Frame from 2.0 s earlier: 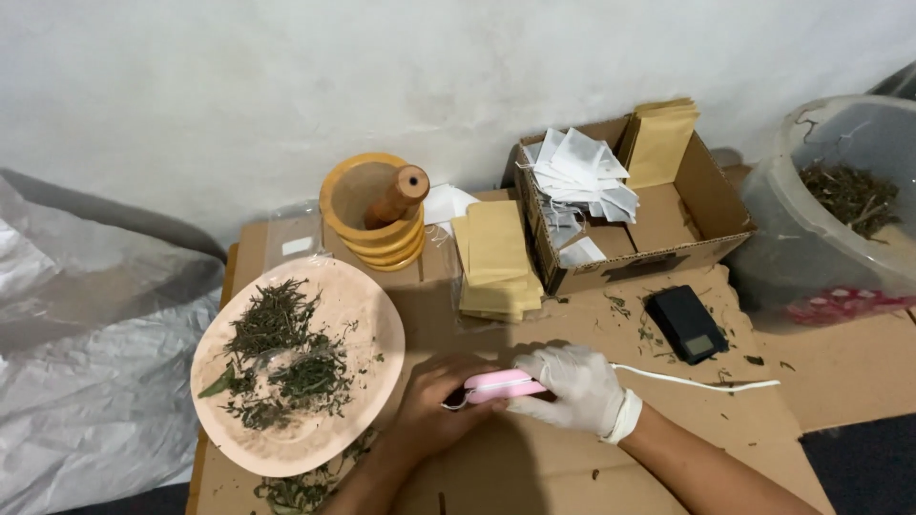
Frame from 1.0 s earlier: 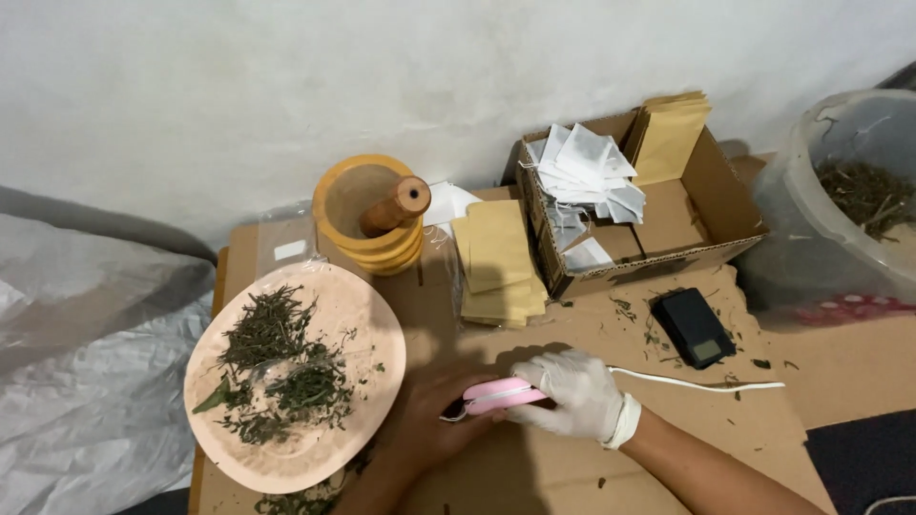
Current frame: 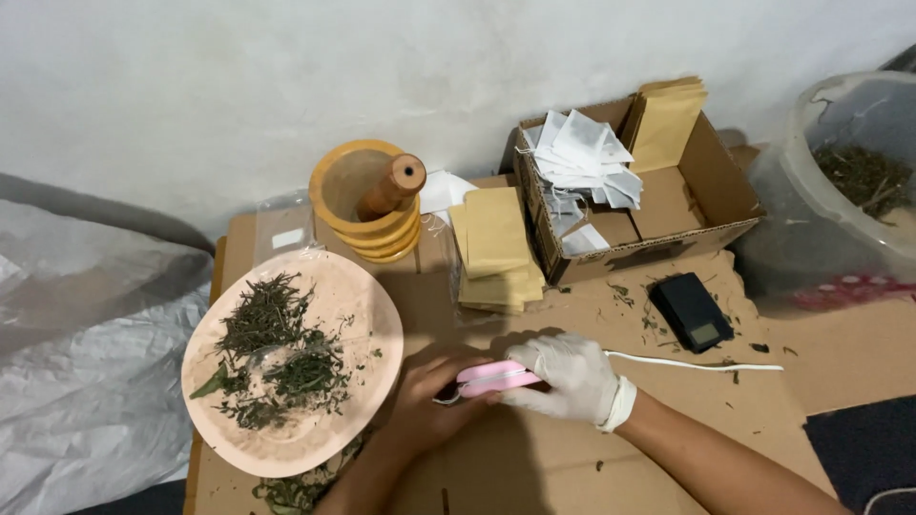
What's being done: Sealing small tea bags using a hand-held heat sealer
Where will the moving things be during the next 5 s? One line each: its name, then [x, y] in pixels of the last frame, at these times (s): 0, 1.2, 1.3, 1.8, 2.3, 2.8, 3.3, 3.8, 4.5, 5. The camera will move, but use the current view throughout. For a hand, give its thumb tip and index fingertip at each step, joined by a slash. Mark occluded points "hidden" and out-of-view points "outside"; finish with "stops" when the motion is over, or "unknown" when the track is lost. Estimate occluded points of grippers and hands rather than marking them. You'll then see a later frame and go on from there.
pink hand-held heat sealer: [501, 375] [501, 383] [502, 384] [501, 388] [505, 376] [501, 361] [501, 358] [499, 361] [502, 354] [500, 352]
white tea bag with string: [468, 386] [468, 392] [468, 392] [468, 397] [474, 387] [468, 376] [481, 389] stops
left hand: [496, 397]/[489, 360] [500, 403]/[494, 366] [495, 399]/[496, 362] [503, 395]/[493, 374] [500, 399]/[490, 361] [498, 391]/[488, 340] [490, 385]/[485, 349] [483, 384]/[479, 352] [492, 373]/[484, 345] [487, 369]/[477, 338]
right hand: [499, 391]/[509, 352] [494, 400]/[508, 360] [501, 399]/[508, 368] [496, 388]/[507, 375] [502, 391]/[510, 356] [503, 379]/[520, 359] [501, 375]/[522, 358] [498, 376]/[517, 360] [508, 375]/[518, 351] [504, 369]/[517, 349]

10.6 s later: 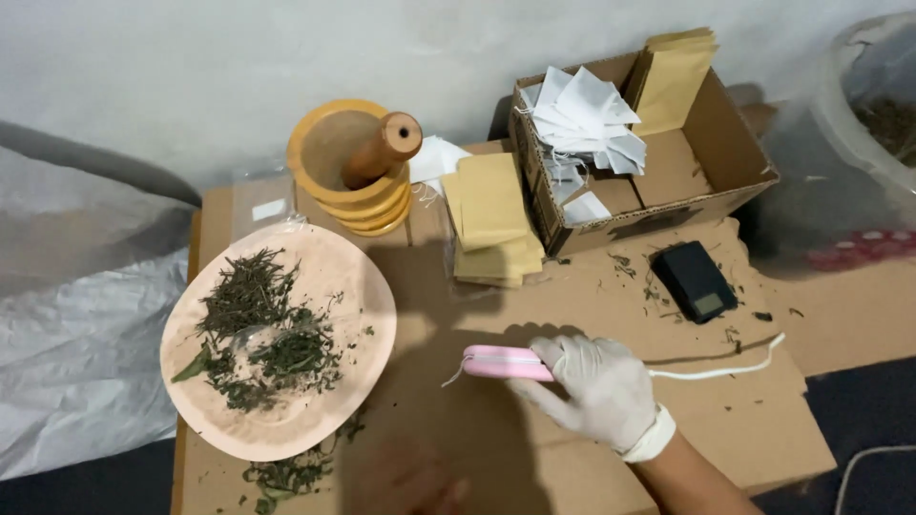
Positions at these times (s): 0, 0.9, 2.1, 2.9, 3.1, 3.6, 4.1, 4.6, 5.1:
pink hand-held heat sealer: [514, 363] [528, 354] [521, 342] [523, 353] [523, 349] [518, 354] stops
white tea bag with string: [492, 363] [501, 357] [502, 347] [491, 358] [492, 355] [502, 357] stops
left hand: [462, 464]/[436, 485] [509, 470]/[486, 486] [501, 360]/[506, 342] [509, 357]/[506, 371] [505, 357]/[502, 369] [500, 358]/[501, 368] [501, 356]/[504, 369] [509, 358]/[513, 367] [508, 362]/[515, 359]
right hand: [516, 372]/[539, 346] [529, 369]/[549, 349] [538, 356]/[543, 326] [540, 359]/[543, 332] [538, 355]/[543, 330] [522, 368]/[524, 322] [516, 384]/[518, 327] [523, 373]/[527, 331] [520, 373]/[526, 333]

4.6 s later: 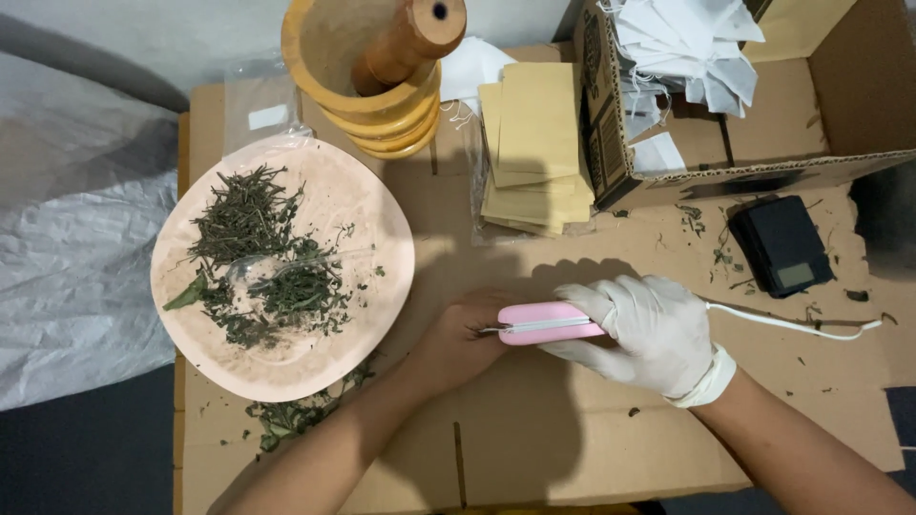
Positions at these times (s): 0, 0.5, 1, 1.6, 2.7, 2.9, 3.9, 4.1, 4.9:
pink hand-held heat sealer: [555, 322] [552, 323] [553, 324] [548, 305] [570, 304] [579, 305] [572, 303] [567, 306] [565, 308]
white tea bag with string: [535, 325] [532, 326] [528, 327] [524, 319] [521, 316] [527, 319] [544, 305] [543, 312] [519, 316]
left hand: [536, 322]/[540, 334] [535, 326]/[543, 324] [540, 324]/[539, 334] [528, 314]/[530, 304] [543, 317]/[559, 302] [541, 317]/[556, 314] [545, 313]/[545, 311] [551, 317]/[537, 334] [549, 314]/[538, 323]
right hand: [549, 339]/[560, 292] [546, 339]/[558, 294] [552, 334]/[568, 304] [545, 320]/[565, 287] [565, 316]/[588, 280] [573, 318]/[596, 282] [561, 327]/[580, 288] [562, 324]/[581, 289] [566, 316]/[586, 290]

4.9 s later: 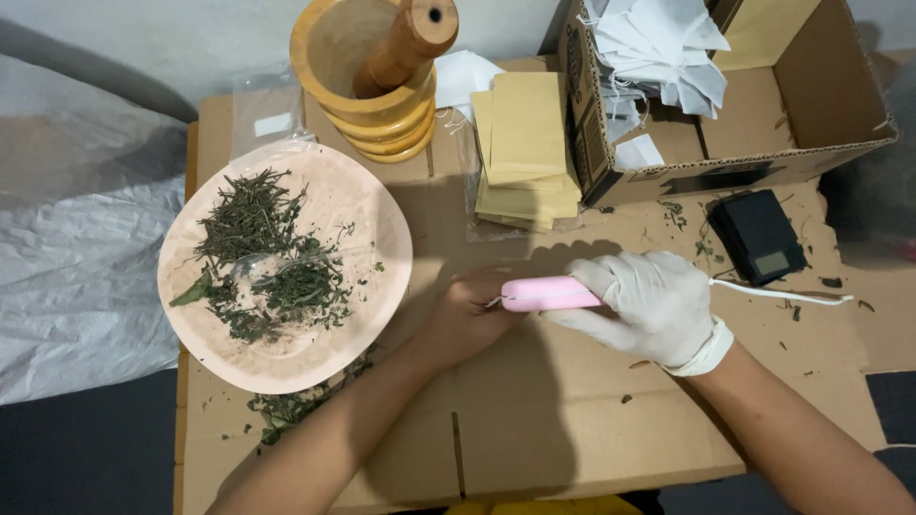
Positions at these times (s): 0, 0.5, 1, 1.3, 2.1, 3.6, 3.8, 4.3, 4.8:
pink hand-held heat sealer: [555, 293] [560, 287] [559, 270] [557, 274] [561, 285] [545, 301] stops
white tea bag with string: [512, 300] [515, 293] hidden hidden hidden [531, 306] stops
left hand: [540, 298]/[530, 308] [541, 308]/[541, 262] [528, 292]/[528, 251] [531, 292]/[528, 251] [537, 305]/[537, 268] [533, 298]/[534, 282] [530, 296]/[532, 284] [531, 294]/[530, 279] [529, 290]/[529, 276]
right hand: [557, 301]/[575, 276] [566, 298]/[584, 268] [575, 291]/[591, 240] [578, 289]/[597, 257] [580, 296]/[582, 254] [556, 315]/[558, 268] [557, 313]/[558, 268] [555, 310]/[554, 266] [553, 306]/[555, 264]

